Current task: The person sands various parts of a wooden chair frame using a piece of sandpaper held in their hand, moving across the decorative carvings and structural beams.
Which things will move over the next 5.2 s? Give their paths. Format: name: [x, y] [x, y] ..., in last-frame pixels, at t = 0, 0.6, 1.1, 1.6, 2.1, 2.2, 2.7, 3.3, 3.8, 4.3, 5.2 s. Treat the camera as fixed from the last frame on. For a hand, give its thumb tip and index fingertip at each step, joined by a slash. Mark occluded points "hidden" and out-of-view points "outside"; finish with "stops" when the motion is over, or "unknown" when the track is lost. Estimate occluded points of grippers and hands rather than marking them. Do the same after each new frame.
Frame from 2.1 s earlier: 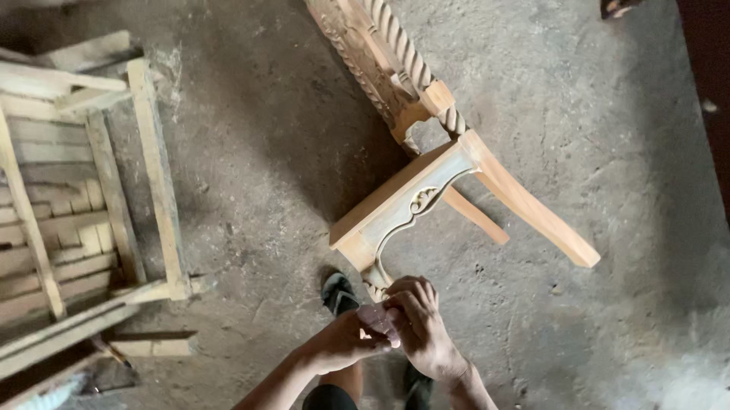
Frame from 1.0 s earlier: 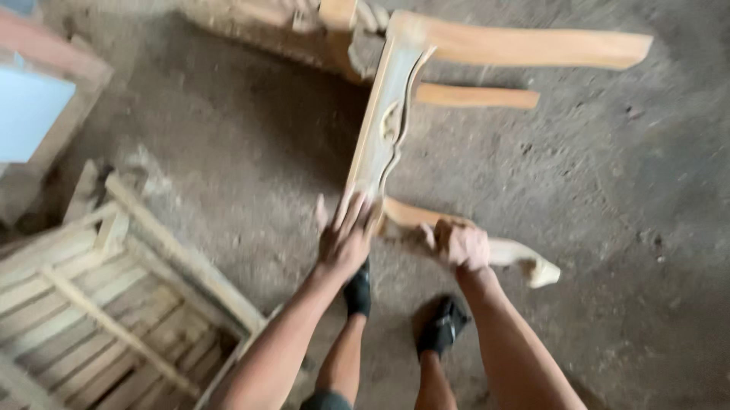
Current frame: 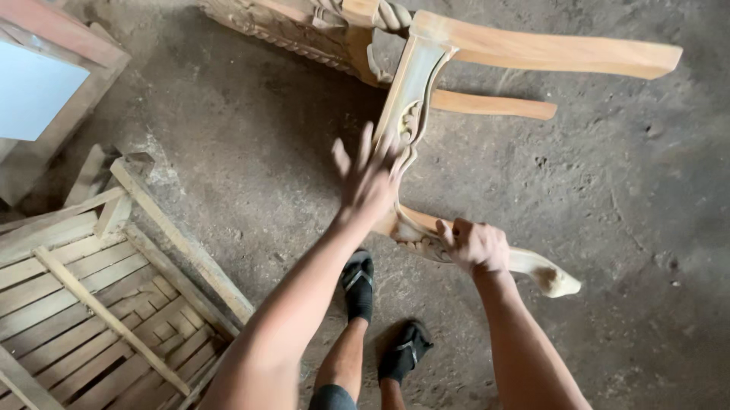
piece of sandpaper: [386, 150] [368, 215] [383, 170] [379, 141] [358, 209] [374, 161] [396, 74] [406, 21] [407, 33] [404, 90] [394, 116]
left hand: [393, 162]/[406, 143] [380, 230]/[387, 203] [395, 180]/[399, 168] [391, 156]/[391, 145] [374, 217]/[372, 198] [384, 164]/[380, 153] [415, 77]/[408, 61] [400, 44]/outside [419, 46]/[419, 20] [413, 106]/[418, 86] [399, 131]/[402, 111]

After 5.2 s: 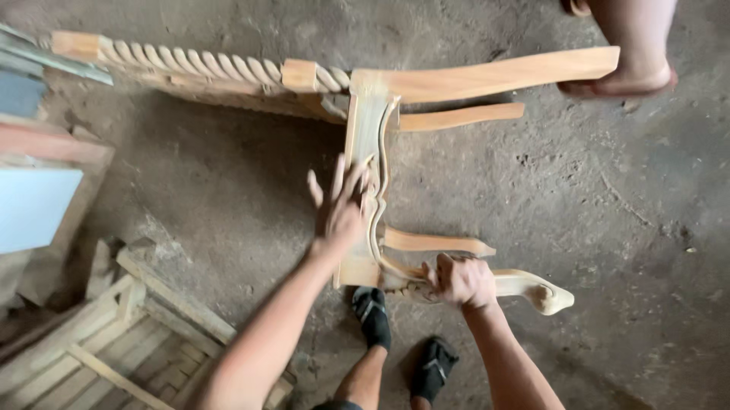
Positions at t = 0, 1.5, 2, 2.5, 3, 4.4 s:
carved wooden chair frame: [367, 171] [372, 182] [372, 183] [377, 182] [376, 187] [383, 189]
piece of sandpaper: [363, 180] [351, 227] [367, 219] [377, 250] [356, 206] [354, 287]
left hand: [369, 194]/[370, 174] [364, 237]/[366, 222] [380, 237]/[379, 233] [381, 260]/[396, 244] [363, 226]/[380, 209] [365, 291]/[358, 269]
right hand: [426, 267]/[445, 274] [431, 268]/[449, 278] [430, 277]/[448, 289] [430, 276]/[445, 284] [432, 275]/[450, 287] [439, 275]/[452, 282]

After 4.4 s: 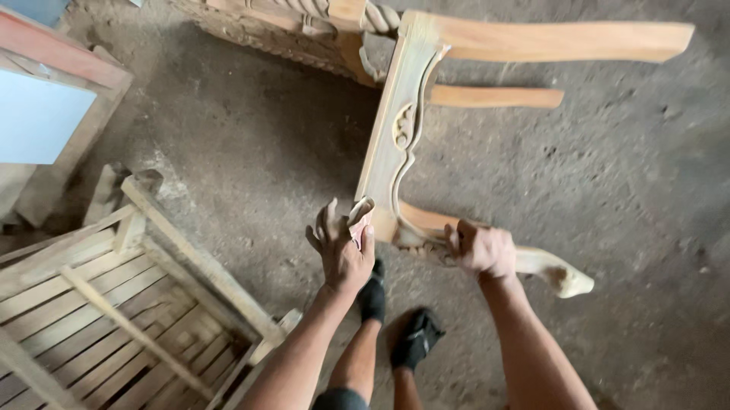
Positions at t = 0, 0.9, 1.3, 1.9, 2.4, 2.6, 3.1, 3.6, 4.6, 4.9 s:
carved wooden chair frame: [403, 125] [399, 128] [396, 124] [399, 134] [419, 111] stops
piece of sandpaper: [360, 222] [388, 106] [403, 28] [381, 213] [515, 182] [524, 194] [503, 219] [477, 233] [474, 200] [467, 222]
left hand: [371, 229]/[367, 205] [395, 113]/[390, 98] [408, 44]/[403, 17] [370, 209]/[375, 199] [522, 204]/[489, 191] [530, 219]/[480, 200] [469, 246]/[460, 237] [463, 235]/[458, 239] [463, 237]/[429, 211] [458, 229]/[457, 217]
right hand: [447, 221]/[460, 231] [446, 227]/[461, 239] [442, 227]/[456, 238] [444, 234]/[457, 233] [542, 194]/[530, 171] [554, 199]/[542, 183] [538, 166]/[534, 161] [495, 195]/[489, 195] [477, 224]/[468, 217] [490, 216]/[463, 205]

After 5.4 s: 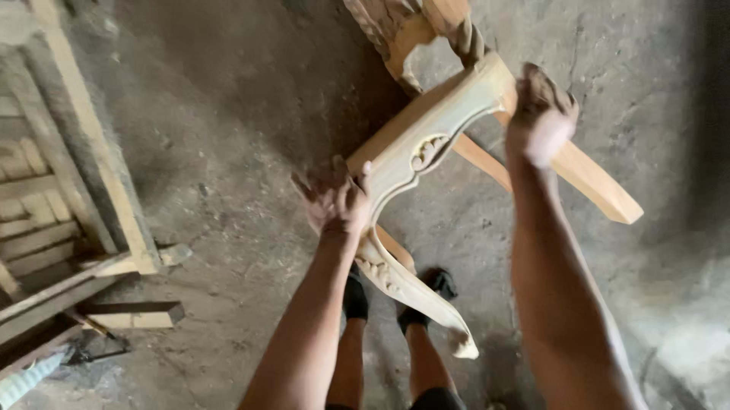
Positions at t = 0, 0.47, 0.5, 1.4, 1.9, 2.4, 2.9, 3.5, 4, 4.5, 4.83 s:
carved wooden chair frame: [428, 150] [424, 143] [424, 140] [430, 140] [428, 143] [425, 144] [425, 144] [423, 139] [428, 127] [425, 135] [429, 139]
piece of sandpaper: [534, 91] [459, 120] [438, 136] [485, 107] [480, 82] [420, 161] [478, 80] [465, 104] [447, 126] [516, 96] [490, 70]
left hand: [361, 167]/[328, 152] [363, 162]/[338, 166] [363, 161]/[337, 164] [360, 162]/[339, 177] [359, 166]/[339, 178] [361, 165]/[338, 179] [359, 165]/[337, 174] [357, 163]/[339, 179] stops
right hand: [516, 79]/[512, 74] [468, 117]/[466, 94] [461, 124]/[459, 102] [489, 113]/[452, 98] [464, 110]/[480, 72] [456, 143]/[458, 116] [453, 106]/[476, 77] [445, 120]/[452, 90] [468, 121]/[483, 93] [500, 108]/[488, 85] [479, 84]/[474, 59]

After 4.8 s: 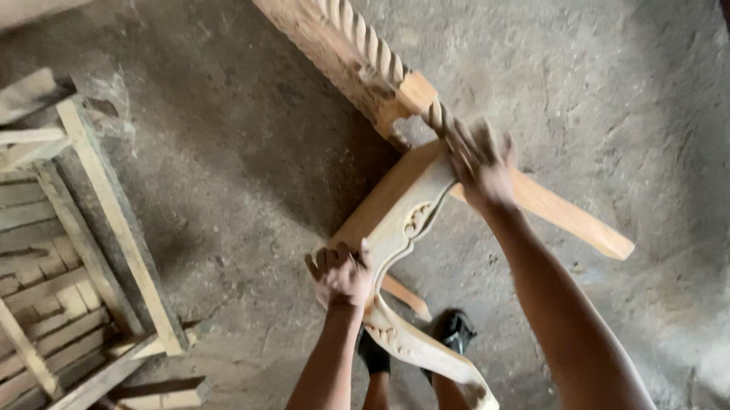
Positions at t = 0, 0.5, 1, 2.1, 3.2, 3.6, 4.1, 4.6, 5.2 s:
carved wooden chair frame: [417, 218] [421, 206] [431, 204] [415, 219] [409, 222] [404, 225] [400, 228] [404, 225] [411, 218]
piece of sandpaper: [470, 143] [398, 213] [493, 142] [479, 153] [369, 240] [343, 263] [355, 268] [441, 176] [492, 136]
left hand: [362, 241]/[343, 248] [355, 245]/[346, 244] [356, 235]/[350, 243] [374, 324]/[372, 318] [369, 315]/[367, 317] [364, 320]/[365, 321] [363, 319]/[360, 317] [370, 313]/[364, 321] [373, 311]/[367, 318]
right hand: [461, 156]/[455, 135] [424, 205]/[420, 183] [437, 192]/[432, 169] [475, 177]/[458, 172] [386, 266]/[363, 263] [375, 277]/[358, 286] [375, 284]/[355, 304] [439, 216]/[409, 212] [445, 181]/[435, 156]

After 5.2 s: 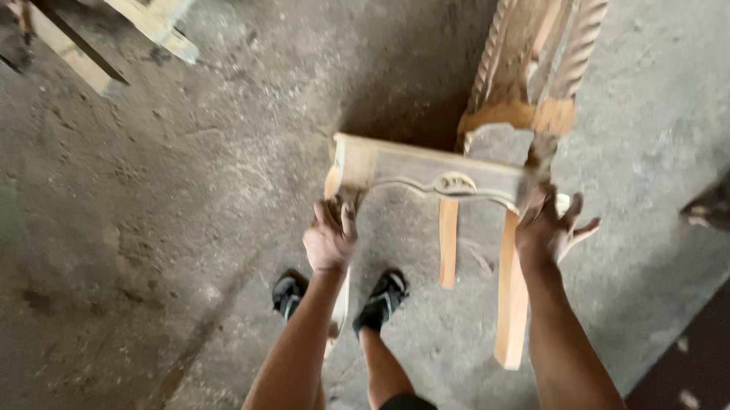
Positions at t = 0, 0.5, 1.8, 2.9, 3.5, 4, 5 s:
carved wooden chair frame: [455, 182] [451, 177] [428, 201] [449, 190] [445, 190] [429, 191] [434, 196]
piece of sandpaper: [557, 205] [536, 192] [329, 169] [476, 167] [449, 162] [376, 158] [391, 157]
left hand: [348, 204]/[333, 204] [343, 204]/[329, 206] [337, 182]/[343, 179] [451, 183]/[469, 176] [431, 169]/[457, 166] [370, 168]/[384, 166] [392, 180]/[412, 172]
right hand: [491, 194]/[502, 174] [478, 165]/[481, 149] [354, 264]/[354, 258] [322, 231]/[321, 237] [326, 233]/[324, 241] [325, 237]/[323, 241] [332, 238]/[329, 244]

